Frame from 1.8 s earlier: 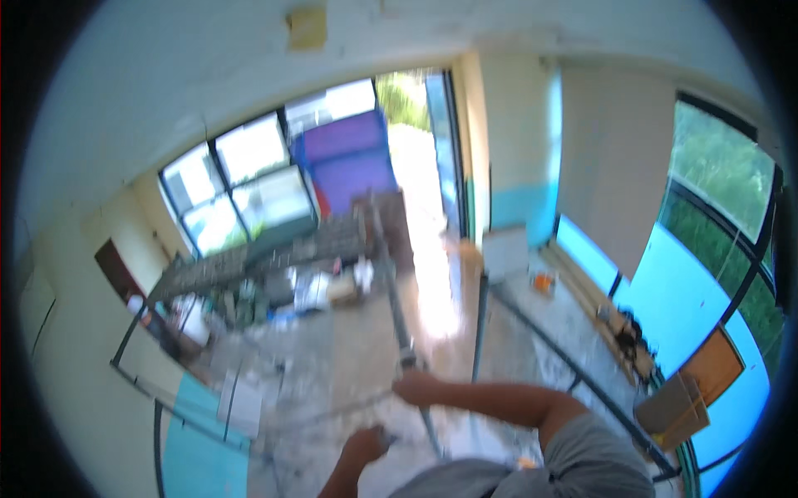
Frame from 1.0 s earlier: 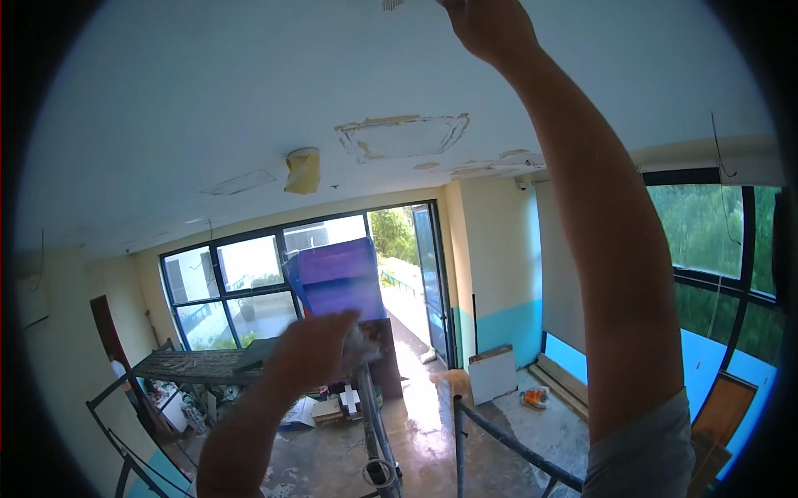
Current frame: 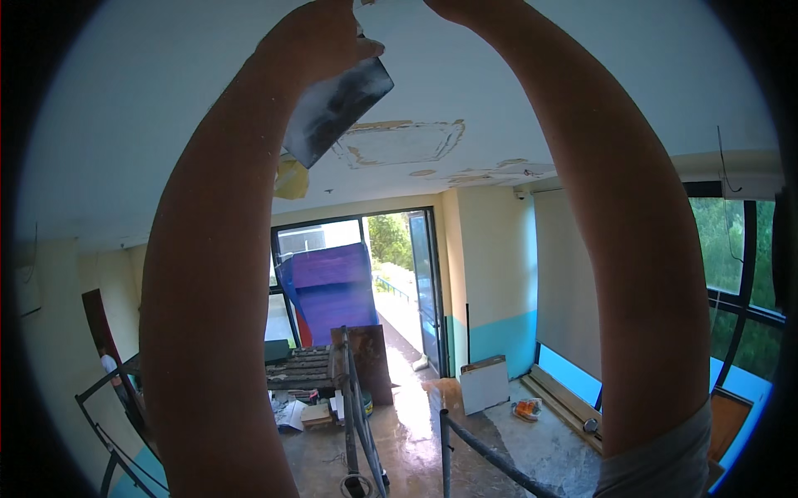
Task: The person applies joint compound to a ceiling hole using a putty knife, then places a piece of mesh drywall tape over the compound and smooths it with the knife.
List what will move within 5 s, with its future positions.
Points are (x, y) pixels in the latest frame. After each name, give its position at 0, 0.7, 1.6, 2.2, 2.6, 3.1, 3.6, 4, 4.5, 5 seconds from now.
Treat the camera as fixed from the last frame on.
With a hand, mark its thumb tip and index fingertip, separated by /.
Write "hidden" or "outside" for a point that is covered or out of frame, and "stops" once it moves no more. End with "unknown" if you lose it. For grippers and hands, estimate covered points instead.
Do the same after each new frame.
wide metal putty knife: (337, 110) (337, 104) (324, 107) (343, 13) (280, 7) outside outside hidden hidden (138, 18)
left hand: (374, 47)/outside (369, 43)/outside (349, 40)/outside outside outside outside unknown
right hand: outside outside outside outside outside (423, 5)/outside (438, 25)/outside (427, 33)/outside outside outside

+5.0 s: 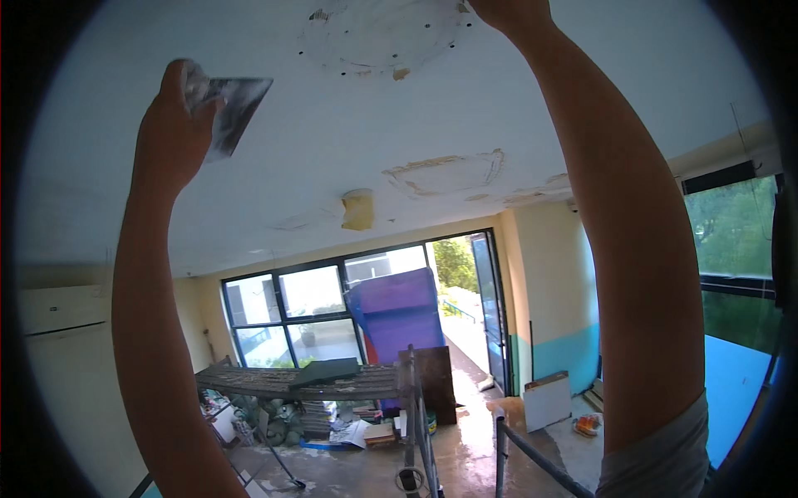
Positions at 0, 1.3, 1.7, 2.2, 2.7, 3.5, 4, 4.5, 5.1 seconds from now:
wide metal putty knife: (237, 110) outside outside outside hidden hidden hidden hidden hidden
roll of white mesh tape: (409, 481) (409, 481) (408, 476) (410, 480) (468, 484) outside outside stops
left hand: (211, 94)/(187, 64) outside outside outside/(395, 490) outside/(454, 491) outside outside outside outside
right hand: outside (415, 480)/(430, 454) (398, 488)/(422, 466) (413, 490)/(420, 468) (471, 497)/(476, 476) outside outside outside outside

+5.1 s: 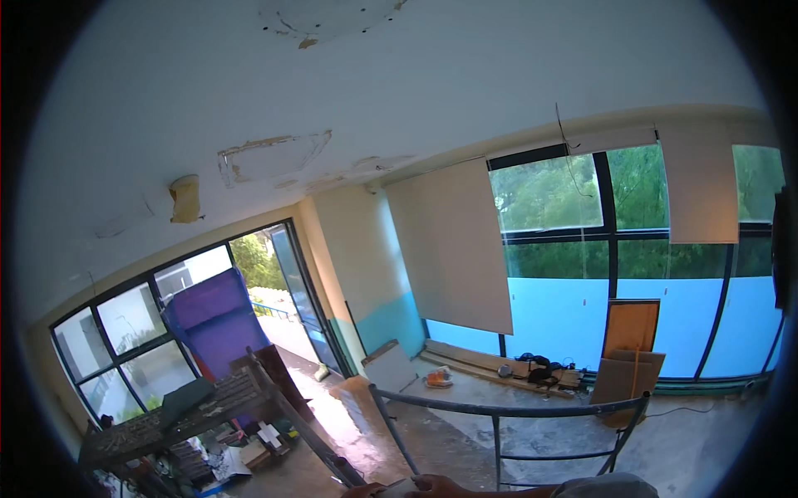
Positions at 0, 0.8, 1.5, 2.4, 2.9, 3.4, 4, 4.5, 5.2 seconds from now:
roll of white mesh tape: (398, 489) (399, 475) (405, 473) (402, 473) (405, 473) (404, 479) (407, 489) stops
left hand: outside/(386, 487) (392, 494)/(388, 477) outside/(384, 485) (397, 495)/(391, 481) (397, 490)/(392, 478) (391, 490)/(390, 480) outside/(387, 492) stops
right hand: outside/(410, 483) (411, 482)/(413, 466) (417, 485)/(416, 470) (422, 456)/(406, 472) (425, 455)/(413, 468) (425, 462)/(416, 473) (428, 475)/(418, 478) (424, 479)/(418, 482) (429, 483)/(423, 482)

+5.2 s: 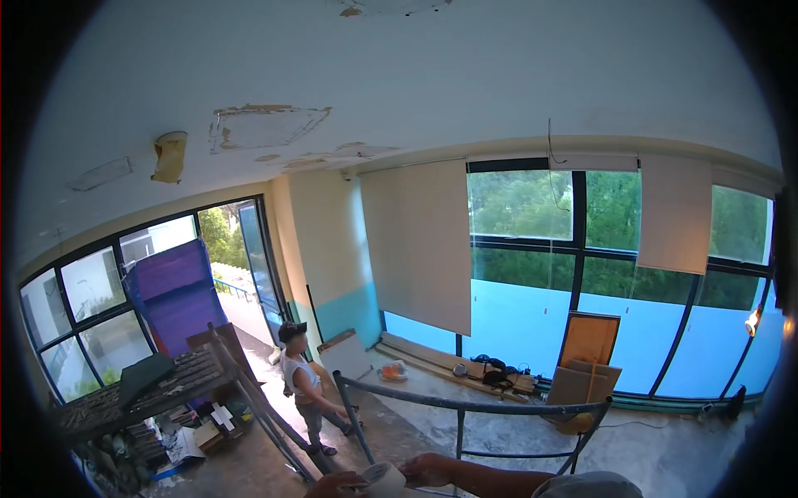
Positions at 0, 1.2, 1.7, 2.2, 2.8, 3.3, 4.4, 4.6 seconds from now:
wide metal putty knife: hidden (392, 490) (384, 471) (363, 469) (377, 444) (373, 442) (324, 421) (328, 429)
roll of white mesh tape: (383, 479) (397, 440) (398, 450) (413, 444) (406, 445) (403, 443) (303, 390) (309, 402)
left hand: outside/(364, 481) (387, 470)/(381, 457) (382, 448)/(377, 441) (339, 455)/(329, 452) (404, 456)/(406, 444) (399, 452)/(402, 440) (313, 403)/(306, 404) (315, 410)/(309, 412)
right hand: (401, 476)/(394, 475) (412, 435)/(404, 420) (410, 458)/(394, 444) (419, 443)/(406, 431) (409, 451)/(395, 435) (408, 447)/(394, 429) (460, 120)/(458, 120) (476, 8)/(475, 11)

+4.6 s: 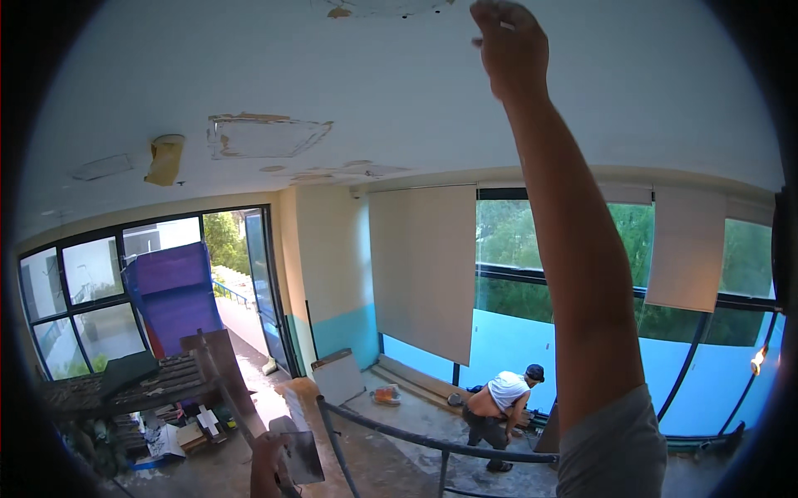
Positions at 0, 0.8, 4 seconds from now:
wide metal putty knife: (301, 457) (311, 472) (307, 472)
roll of white mesh tape: (283, 427) (297, 442) (288, 442)
left hand: (289, 437)/(283, 438) (303, 452)/(298, 447) (289, 450)/(282, 450)
right hand: (481, 9)/(482, 15) outside (498, 215)/(508, 209)

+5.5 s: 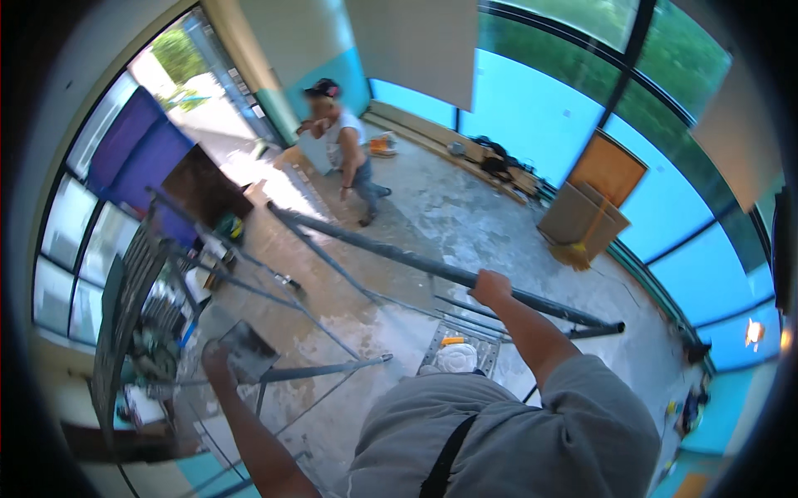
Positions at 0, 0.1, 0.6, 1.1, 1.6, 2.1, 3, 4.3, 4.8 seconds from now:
wide metal putty knife: (248, 351) (249, 347) (244, 403) hidden hidden hidden (122, 398) hidden hidden
roll of white mesh tape: (216, 324) (217, 317) (217, 391) (233, 374) (240, 371) (238, 363) (201, 445) stops
left hand: (225, 349)/(218, 342) (229, 337)/(223, 333) (249, 413)/(235, 404) (264, 389)/(261, 389) (277, 378)/(272, 377) (266, 377)/(261, 375) (130, 403)/(124, 401) unknown
right hand: (471, 294)/(482, 283) (473, 292)/(486, 282) (476, 287)/(487, 275) (475, 284)/(486, 273) (477, 282)/(485, 277) (474, 276)/(479, 268) unknown

